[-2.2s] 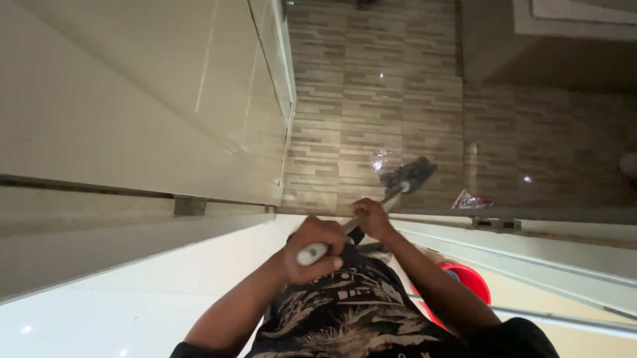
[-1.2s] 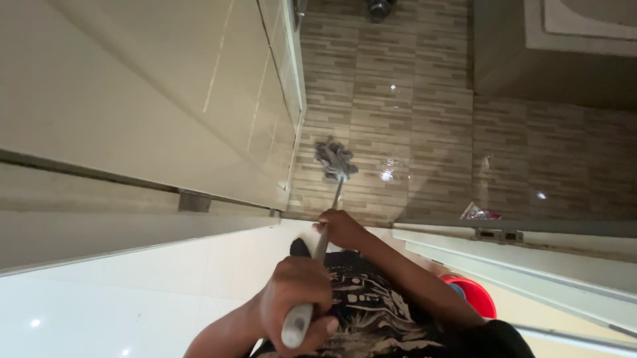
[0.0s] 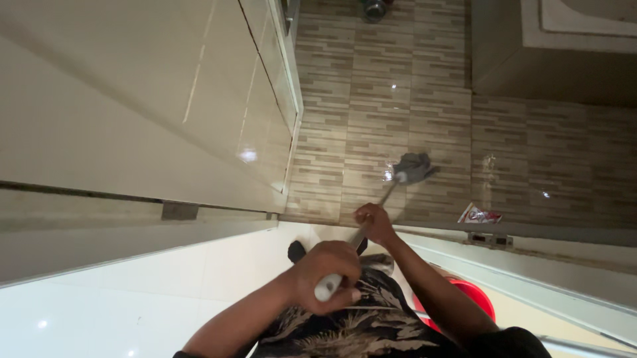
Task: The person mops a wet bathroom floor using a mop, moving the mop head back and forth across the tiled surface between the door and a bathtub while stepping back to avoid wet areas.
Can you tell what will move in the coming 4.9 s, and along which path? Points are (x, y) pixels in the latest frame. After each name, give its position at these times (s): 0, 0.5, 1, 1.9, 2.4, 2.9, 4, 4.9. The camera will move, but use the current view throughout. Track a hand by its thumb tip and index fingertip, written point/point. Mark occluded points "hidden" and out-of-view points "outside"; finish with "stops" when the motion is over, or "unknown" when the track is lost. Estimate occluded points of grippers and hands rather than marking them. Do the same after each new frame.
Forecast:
grey string mop with long handle: (380, 204) (305, 208) (351, 215) (366, 207) (404, 199) (430, 193) (445, 197) (478, 191)
left hand: (357, 295)/(339, 289) (364, 295)/(343, 292) (361, 214)/(362, 212) (363, 208)/(363, 205) (412, 218)/(406, 222) (427, 231)/(431, 219) (419, 236)/(412, 226) (443, 227)/(436, 219)
right hand: (359, 216)/(357, 213) (301, 230)/(301, 225) (386, 232)/(377, 187) (416, 231)/(432, 236) (417, 256)/(431, 262) (398, 244)/(406, 250) (377, 225)/(390, 229) (414, 207)/(423, 215)

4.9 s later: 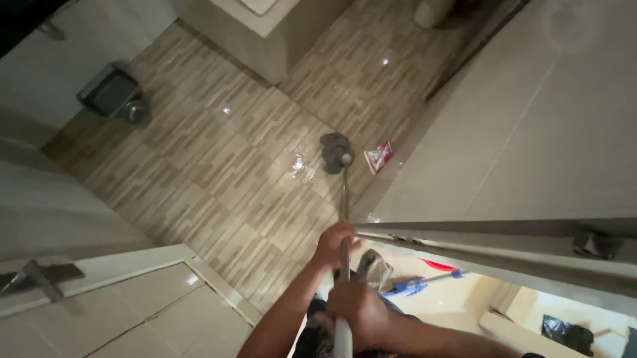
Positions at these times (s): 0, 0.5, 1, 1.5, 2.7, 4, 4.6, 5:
grey string mop with long handle: (345, 212) (350, 190) (354, 161) (375, 134) (376, 117) (379, 118) (356, 148) (361, 120)
left hand: (360, 246)/(350, 245) (344, 227)/(339, 203) (347, 222)/(339, 215) (367, 184)/(366, 182) (357, 188)/(360, 185) (364, 187)/(366, 184) (353, 229)/(349, 228) (354, 188)/(349, 189)
right hand: (323, 316)/(336, 314) (327, 252)/(332, 248) (322, 217)/(323, 213) (351, 179)/(352, 174) (356, 156)/(357, 155) (352, 158)/(358, 155) (335, 191)/(341, 185) (339, 149)/(344, 147)

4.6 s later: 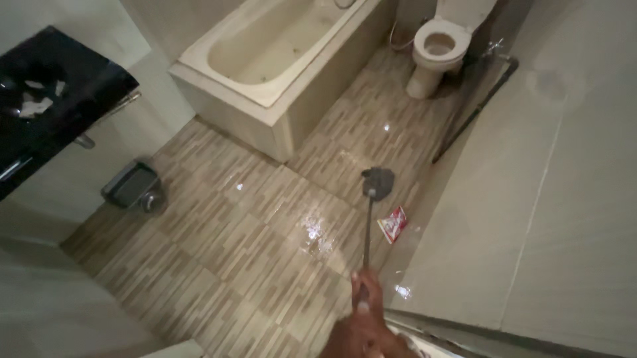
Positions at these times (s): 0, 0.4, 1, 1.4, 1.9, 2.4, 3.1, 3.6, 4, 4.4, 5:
grey string mop with long handle: (367, 239) (369, 208) (346, 255) (346, 213) (350, 247) (350, 207) (343, 261) (337, 203) (330, 240) (334, 243) (324, 210)
left hand: (375, 334)/(370, 333) (370, 283)/(366, 284) outside (362, 317)/(359, 316) outside (355, 299)/(357, 295) outside (360, 282)/(362, 279) (352, 351)/(350, 346) (352, 332)/(352, 327) (342, 298)/(342, 297)
right hand: (351, 284)/(357, 278) (350, 235)/(355, 232) (337, 317)/(339, 320) (346, 253)/(340, 257) (333, 320)/(335, 306) (340, 245)/(339, 242) (344, 314)/(334, 312) (336, 235)/(337, 226) (330, 297)/(325, 299) (328, 317)/(337, 283) (325, 246)/(320, 247)

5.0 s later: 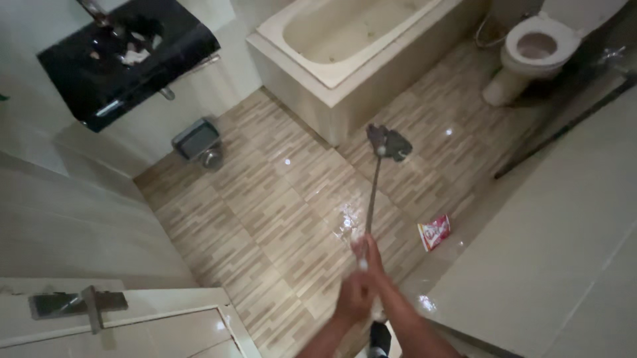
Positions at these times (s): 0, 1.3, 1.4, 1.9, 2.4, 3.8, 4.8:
grey string mop with long handle: (373, 199) (359, 227) (360, 227) (358, 197) (352, 220) (366, 244) outside
left hand: (373, 288)/(373, 286) (379, 326)/(374, 321) (384, 326)/(378, 320) (375, 296)/(372, 291) (377, 312)/(373, 306) (360, 327)/(353, 334) outside
right hand: (366, 234)/(361, 234) (353, 274)/(348, 272) (359, 278)/(353, 271) (352, 231)/(350, 236) (351, 282)/(354, 261) (344, 278)/(353, 280) outside

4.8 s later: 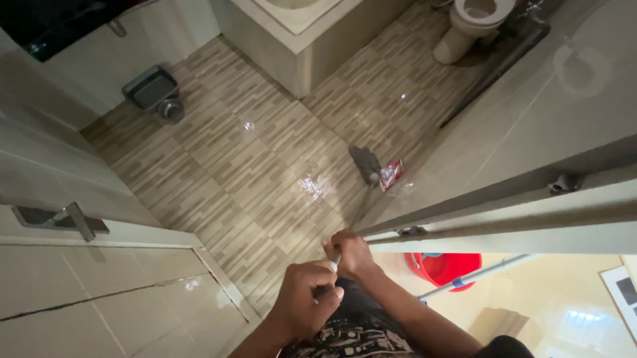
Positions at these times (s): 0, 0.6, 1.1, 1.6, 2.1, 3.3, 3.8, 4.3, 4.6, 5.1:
grey string mop with long handle: (354, 221) (345, 243) (333, 240) (337, 228) (328, 244) (346, 217) (345, 188) (362, 196) (365, 211) (345, 221)
left hand: (341, 291)/(321, 296) (342, 320)/(326, 305) (310, 338)/(296, 350) (303, 268)/(295, 272) (284, 311)/(267, 311) (378, 320)/(374, 304) (361, 249)/(358, 242) (353, 238)/(356, 195) (387, 233)/(384, 224) (369, 237)/(369, 239)
right hand: (324, 241)/(335, 248) (315, 269)/(325, 269) (326, 244)/(326, 242) (334, 220)/(339, 223) (322, 250)/(321, 247) (343, 233)/(348, 239) (336, 195)/(340, 197) (373, 237)/(377, 236) (398, 287)/(400, 274) (407, 304)/(405, 291)

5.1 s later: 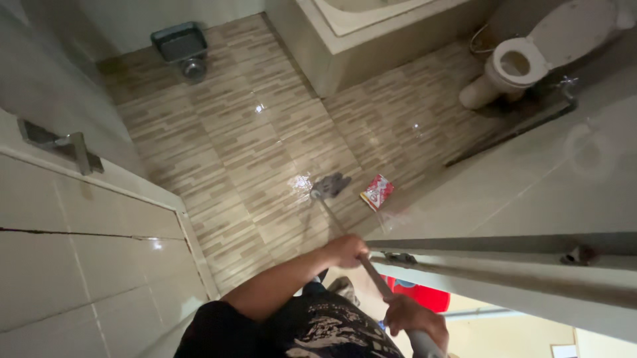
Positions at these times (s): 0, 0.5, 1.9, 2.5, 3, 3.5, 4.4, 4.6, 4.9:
grey string mop with long handle: (345, 237) (347, 193) (333, 188) (315, 220) (312, 177) (315, 198) (311, 191) (315, 173) (314, 191)
left hand: (360, 259)/(360, 260) (346, 217)/(349, 202) (346, 221)/(346, 211) (339, 251)/(332, 255) (315, 218)/(317, 190) (338, 232)/(329, 221) (314, 223)/(317, 199) (311, 226)/(310, 196) (320, 230)/(323, 195)
right hand: (392, 338)/(392, 324) (343, 246)/(348, 246) (334, 277)/(336, 267) (328, 298)/(325, 290) (321, 239)/(320, 223) (337, 261)/(333, 249) (312, 263)/(315, 259) (312, 238)/(317, 230) (320, 272)/(324, 259)

